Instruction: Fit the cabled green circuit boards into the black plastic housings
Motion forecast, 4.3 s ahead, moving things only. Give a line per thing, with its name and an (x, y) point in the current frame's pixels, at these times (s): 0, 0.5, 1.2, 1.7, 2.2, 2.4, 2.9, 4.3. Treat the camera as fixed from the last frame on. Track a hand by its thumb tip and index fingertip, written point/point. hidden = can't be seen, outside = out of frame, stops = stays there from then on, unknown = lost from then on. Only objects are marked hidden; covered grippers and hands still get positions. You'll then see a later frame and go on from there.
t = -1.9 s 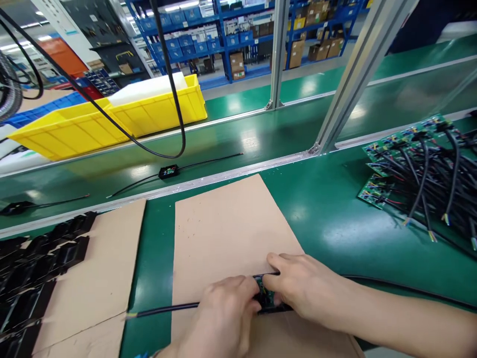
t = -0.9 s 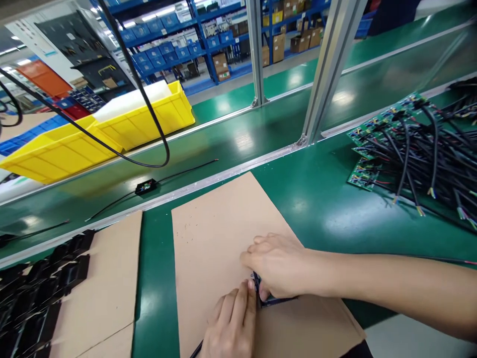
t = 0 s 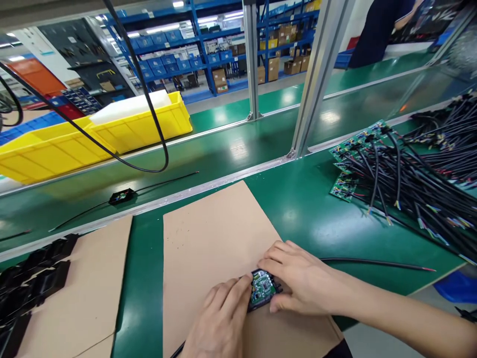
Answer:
green circuit board with cables: (262, 287) (260, 268) (246, 266) (245, 270) (247, 267) (250, 264) (224, 237) (61, 205)
black plastic housing: (263, 289) (261, 270) (246, 269) (246, 274) (248, 270) (252, 267) (224, 240) (62, 207)
left hand: (234, 315)/(255, 289) (254, 303)/(266, 290) (252, 299)/(263, 292) (251, 300)/(265, 290) (251, 303)/(266, 288) (248, 302)/(268, 277) (212, 266)/(213, 237) outside
right hand: (271, 314)/(260, 275) (273, 309)/(266, 277) (278, 282)/(276, 289) (275, 281)/(278, 287) (277, 276)/(273, 277) (275, 274)/(280, 283) (272, 227)/(268, 232) unknown

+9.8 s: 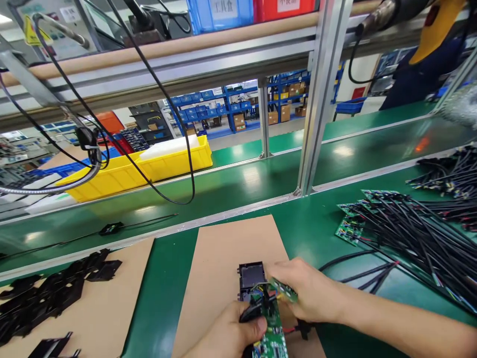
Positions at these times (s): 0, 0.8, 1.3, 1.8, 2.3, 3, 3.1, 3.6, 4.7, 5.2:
green circuit board with cables: (282, 289) (262, 286) (245, 266) (243, 262) (243, 265) (247, 270) (247, 268) (250, 270) (250, 266) (250, 262)
green circuit board with cables: (267, 310) (261, 328) (257, 304) stops
green circuit board with cables: (271, 340) (259, 354) (259, 336) stops
left hand: (276, 321)/(270, 332) (246, 326)/(240, 338) (244, 281)/(247, 269) (243, 275)/(247, 263) (237, 284)/(249, 262) (233, 278)/(237, 280) (234, 274)/(239, 280) (232, 275)/(243, 278) (235, 284)/(248, 274) (236, 289)/(256, 276)
right hand: (280, 299)/(280, 294) (271, 310)/(276, 296) (256, 275)/(258, 276) (259, 274)/(253, 273) (257, 269)/(254, 273) (262, 275)/(255, 276) (262, 274)/(254, 276) (259, 274)/(253, 275) (258, 289)/(254, 264) (260, 284)/(254, 261)

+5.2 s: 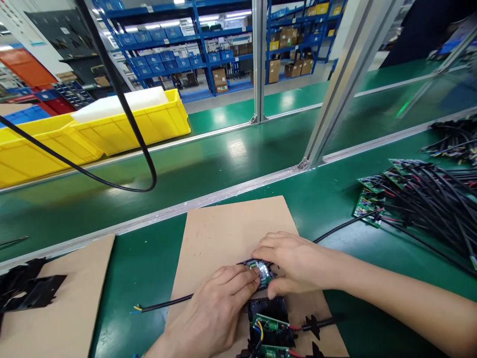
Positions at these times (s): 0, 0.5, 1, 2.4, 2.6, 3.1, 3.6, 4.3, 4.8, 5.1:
green circuit board with cables: (259, 272) (252, 272) (258, 272) (94, 210) stops
black plastic housing: (261, 275) (254, 273) (259, 274) (93, 212) stops
green circuit board with cables: (272, 328) (272, 328) (272, 328) (272, 328) (277, 334) (259, 317) (262, 293) (264, 292) (260, 295) (257, 295)
black plastic housing: (268, 310) (268, 310) (268, 310) (268, 310) (268, 310) (268, 310) (267, 303) (266, 300) (263, 298) (260, 298)
left hand: (239, 301)/(264, 280) (236, 309)/(264, 283) (242, 310)/(266, 293) (222, 266)/(225, 247) (277, 348)/(277, 315) (261, 314)/(263, 317) (248, 330)/(259, 287) (245, 323)/(254, 282) stops
right hand: (273, 294)/(260, 262) (289, 265)/(281, 275) (280, 268)/(276, 269) (296, 309)/(302, 299) (307, 335)/(316, 349) (276, 329)/(259, 312) (273, 303)/(268, 290) (278, 296)/(261, 296) (267, 287)/(264, 291) (263, 292)/(260, 289)

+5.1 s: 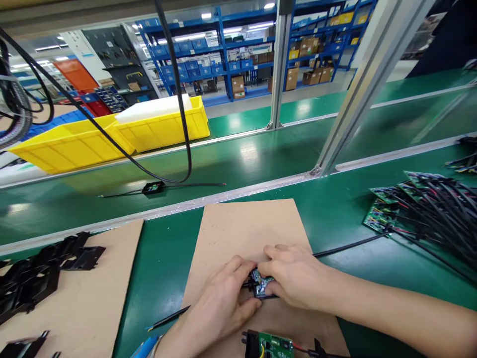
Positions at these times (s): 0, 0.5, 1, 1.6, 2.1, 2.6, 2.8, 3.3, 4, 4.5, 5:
green circuit board with cables: (263, 284) (263, 287) (265, 285) (267, 284) (270, 283) (276, 277) (277, 274) (274, 272) (273, 268) (285, 276) (283, 285)
black plastic housing: (265, 287) (267, 290) (270, 287) (261, 283) (273, 285) (278, 278) (278, 276) (274, 273) (274, 271) (286, 278) (284, 288)
left hand: (252, 304)/(260, 273) (239, 288)/(251, 278) (233, 299)/(246, 279) (239, 285)/(245, 292) (246, 290)/(255, 290) (264, 301)/(278, 298) (265, 301)/(277, 297) (264, 298)/(280, 294) (257, 299)/(276, 295) (257, 307)/(279, 272) (245, 294)/(253, 253)
right hand: (269, 282)/(266, 279) (264, 280)/(266, 279) (264, 280)/(268, 280) (261, 294)/(262, 292) (272, 302)/(262, 267) (280, 299)/(274, 276) (287, 300)/(273, 266) (294, 265)/(294, 274) (285, 278)/(287, 282) (289, 273)/(289, 278) (288, 274)/(285, 272)

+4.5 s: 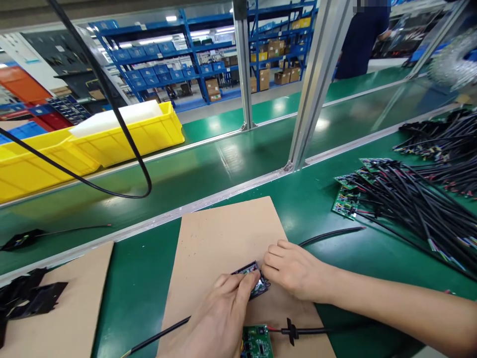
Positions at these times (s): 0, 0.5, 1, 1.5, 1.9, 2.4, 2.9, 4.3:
green circuit board with cables: (253, 279) (250, 292) (165, 188) (122, 215) stops
black plastic housing: (253, 282) (250, 294) (164, 189) (122, 218) stops
green circuit board with cables: (256, 342) (256, 342) (256, 342) (256, 349) (257, 314) (251, 322) (245, 330) (254, 330)
black plastic housing: (236, 355) (236, 355) (236, 355) outside (260, 348) (248, 354) (254, 346) (256, 335)
left hand: (238, 314)/(258, 273) (226, 303)/(231, 259) (169, 204)/(167, 185) outside/(243, 305) (249, 334)/(246, 290) (243, 311)/(239, 317) outside/(236, 315) outside/(243, 315)
right hand: (269, 272)/(270, 276) (268, 272)/(266, 271) (255, 171)/(251, 169) outside/(272, 330) (275, 298)/(272, 300) (254, 311)/(241, 300) (261, 327)/(238, 316) (264, 329)/(256, 321)

